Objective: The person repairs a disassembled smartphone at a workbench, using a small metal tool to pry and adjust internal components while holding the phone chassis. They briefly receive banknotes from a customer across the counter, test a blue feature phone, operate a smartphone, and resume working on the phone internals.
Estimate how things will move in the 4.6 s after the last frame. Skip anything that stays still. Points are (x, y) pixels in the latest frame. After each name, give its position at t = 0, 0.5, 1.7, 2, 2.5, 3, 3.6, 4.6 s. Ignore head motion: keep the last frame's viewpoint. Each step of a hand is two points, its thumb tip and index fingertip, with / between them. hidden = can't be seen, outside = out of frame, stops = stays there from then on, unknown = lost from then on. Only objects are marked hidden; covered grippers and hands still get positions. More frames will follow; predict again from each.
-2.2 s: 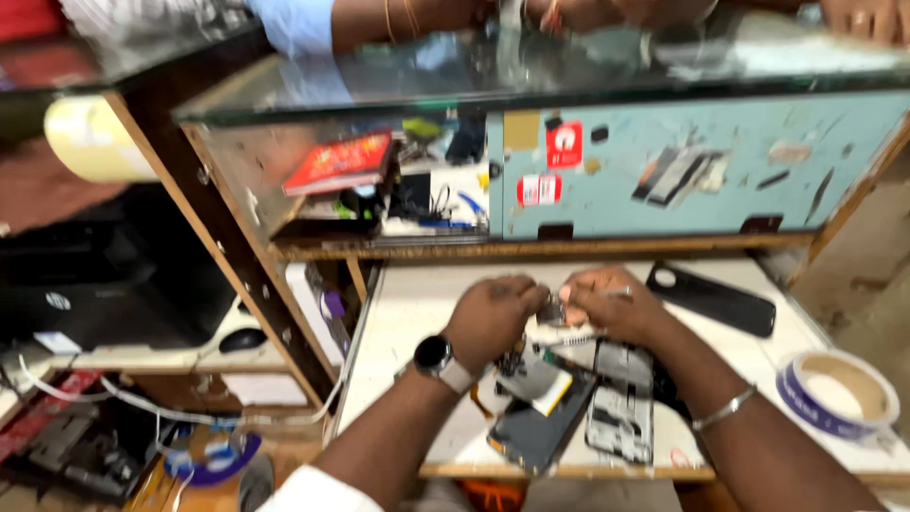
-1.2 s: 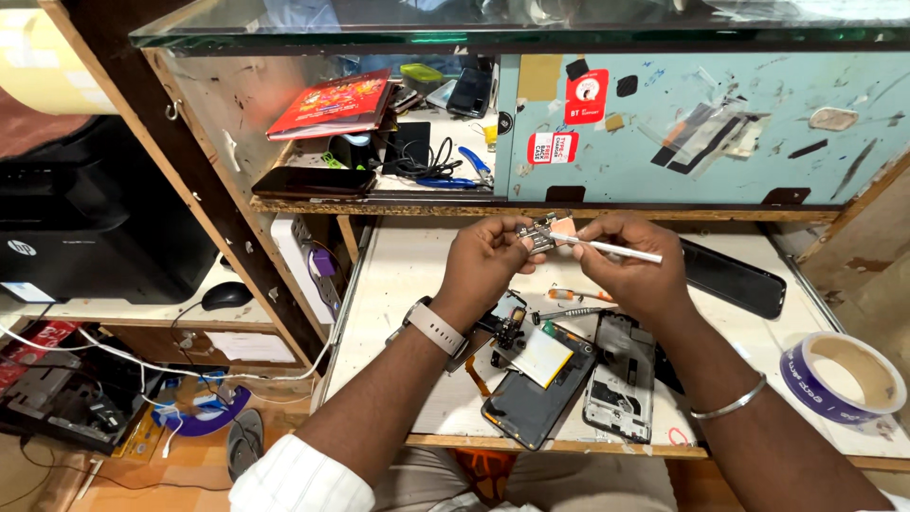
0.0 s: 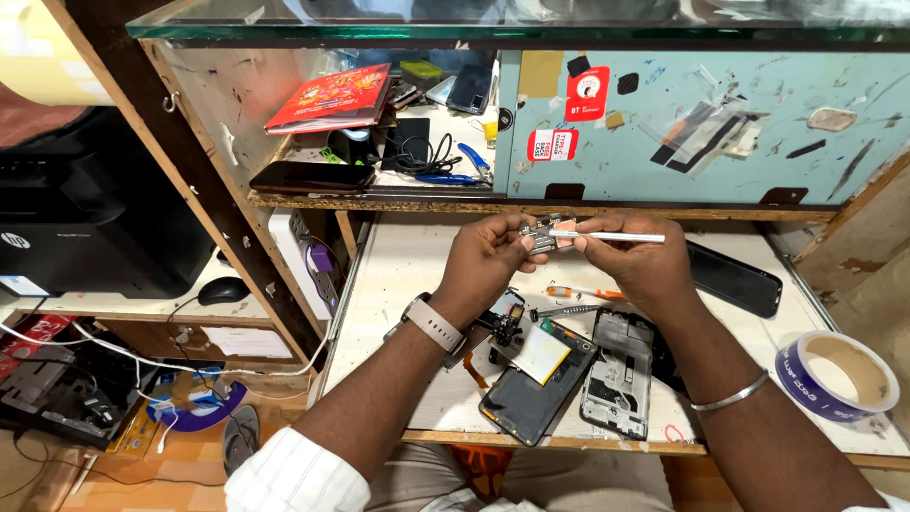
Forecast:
silver precision knife: (606, 236) (612, 236) (592, 246) stops
right hand: (579, 245)/(576, 231) (587, 243)/(585, 230) (565, 246)/(562, 235) stops

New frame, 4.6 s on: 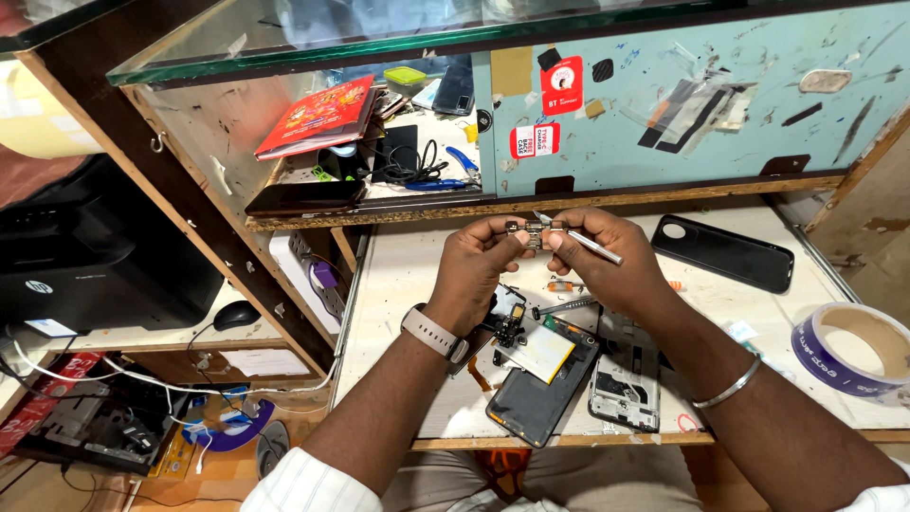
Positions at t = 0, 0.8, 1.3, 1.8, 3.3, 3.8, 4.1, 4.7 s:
small phone circuit board with copper patch: (535, 235) (530, 241) (530, 245) (530, 241) (528, 241) (520, 242) (519, 243) (534, 254)
silver precision knife: (580, 239) (598, 234) (601, 245) (595, 247) (603, 243) (586, 271) (578, 266) (589, 266)
left hand: (525, 236)/(526, 227) (523, 235)/(528, 222) (528, 239)/(525, 220) (529, 235)/(527, 213) (525, 235)/(521, 209) (514, 230)/(519, 208) (512, 230)/(518, 208) (521, 240)/(524, 217)
right hand: (553, 240)/(548, 232) (569, 223)/(563, 220) (561, 244)/(569, 231) (559, 248)/(565, 232) (569, 231)/(561, 216) (551, 261)/(551, 244) (548, 264)/(545, 248) (555, 253)/(548, 230)

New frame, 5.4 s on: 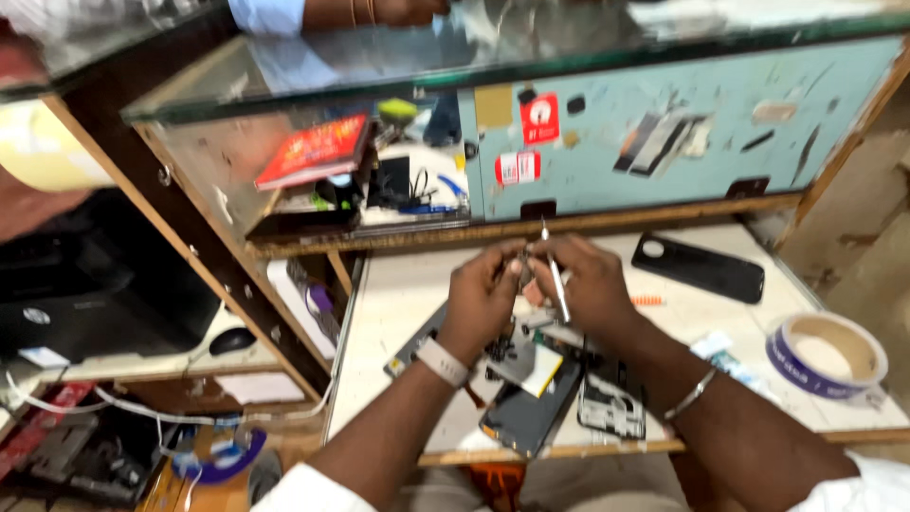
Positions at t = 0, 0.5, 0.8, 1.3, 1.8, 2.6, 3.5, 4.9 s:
small phone circuit board with copper patch: (529, 276) (524, 278) (524, 279) (520, 277) (522, 274) (525, 268) (530, 267) (508, 257)
left hand: (519, 267)/(523, 249) (517, 264)/(519, 246) (520, 264)/(522, 246) (513, 266)/(515, 243) (525, 295)/(513, 225) (520, 284)/(486, 216) (522, 293)/(505, 218) (508, 257)/(511, 253)

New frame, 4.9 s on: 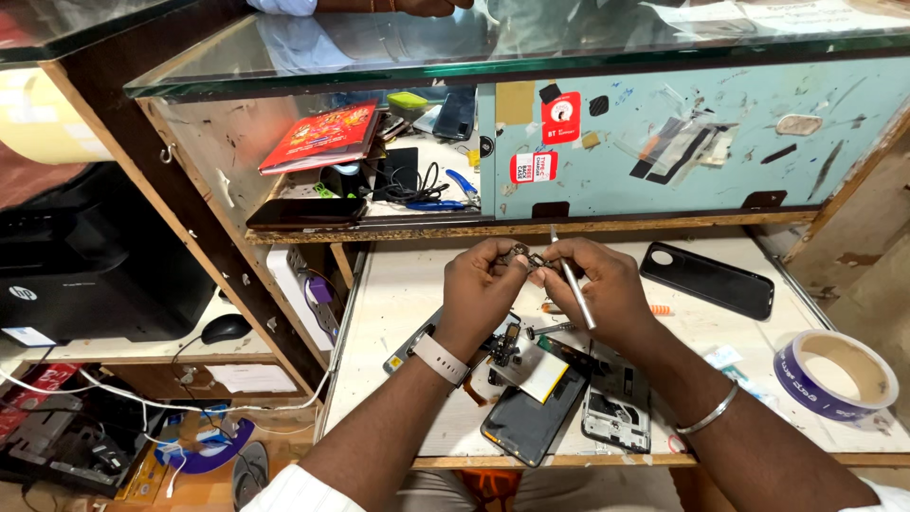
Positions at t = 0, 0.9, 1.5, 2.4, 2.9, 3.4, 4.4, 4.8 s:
left hand: (523, 259)/(526, 254) (523, 259)/(528, 257) (523, 262)/(527, 259) (524, 263)/(528, 259) (525, 260)/(529, 261) (524, 263)/(526, 260) (519, 261)/(524, 254) (509, 252)/(515, 238)
right hand: (537, 276)/(547, 258) (538, 277)/(547, 256) (538, 278)/(545, 259) (539, 277)/(545, 259) (538, 280)/(545, 258) (540, 279)/(545, 256) (549, 262)/(554, 245) (540, 283)/(543, 263)

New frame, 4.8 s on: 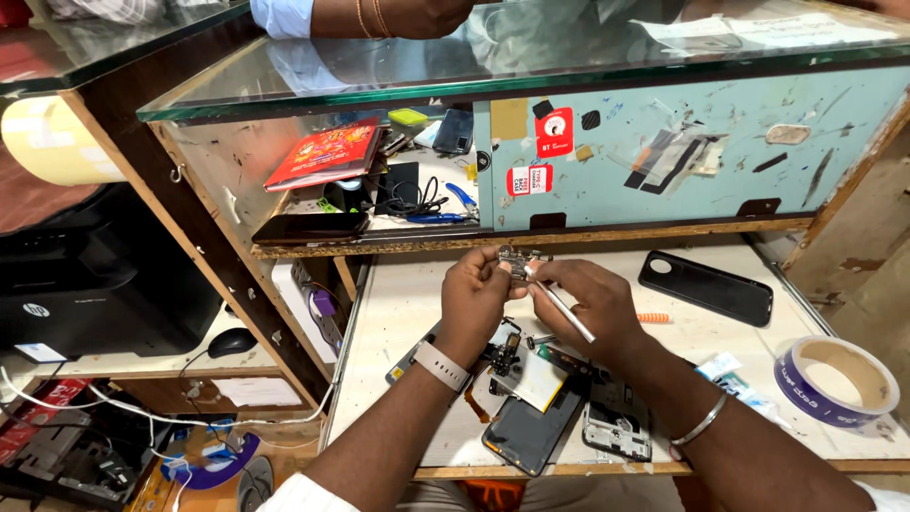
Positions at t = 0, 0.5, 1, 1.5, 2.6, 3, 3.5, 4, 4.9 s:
small phone circuit board with copper patch: (519, 267) (517, 267) (518, 266) (516, 266) (522, 261) (526, 259) (520, 266) (509, 299) (509, 287)
silver precision knife: (560, 306) (557, 298) (559, 294) (558, 294) (558, 297) (553, 302) (558, 299) (552, 292) (539, 304)
left hand: (507, 263)/(512, 249) (507, 263)/(512, 251) (508, 263)/(515, 252) (506, 264)/(512, 254) (511, 263)/(513, 249) (516, 266)/(519, 256) (515, 267)/(514, 255) (513, 294)/(513, 288) (510, 292)/(509, 271)
right hand: (536, 293)/(538, 273) (535, 292)/(536, 271) (534, 289)/(536, 268) (532, 288)/(533, 269) (536, 285)/(539, 267) (530, 287)/(538, 279) (541, 282)/(545, 268) (523, 282)/(528, 267) (516, 292)/(524, 283)

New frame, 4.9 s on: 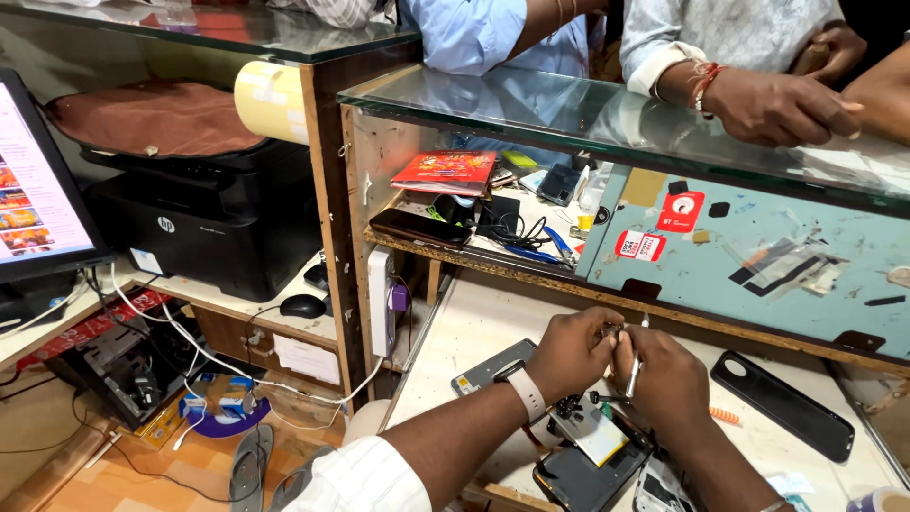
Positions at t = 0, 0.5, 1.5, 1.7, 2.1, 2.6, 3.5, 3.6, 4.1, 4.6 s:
silver precision knife: (637, 357) (654, 348) (652, 351) (660, 350) (660, 362) (657, 359) (655, 358) (656, 357) (658, 357) (603, 350)
left hand: (615, 336)/(617, 318) (611, 326)/(615, 306) (623, 338)/(636, 316) (624, 327)/(628, 307) (603, 317)/(601, 295) (606, 317)/(605, 295) (608, 319)/(608, 299) (607, 319)/(605, 299) (607, 320)/(607, 298) (583, 329)/(589, 323)
right hand: (618, 339)/(625, 334) (634, 329)/(634, 319) (635, 333)/(638, 326) (638, 334)/(641, 322) (636, 339)/(640, 320) (633, 345)/(629, 321) (634, 345)/(628, 319) (635, 345)/(629, 319) (636, 344)/(631, 321) (616, 362)/(638, 383)

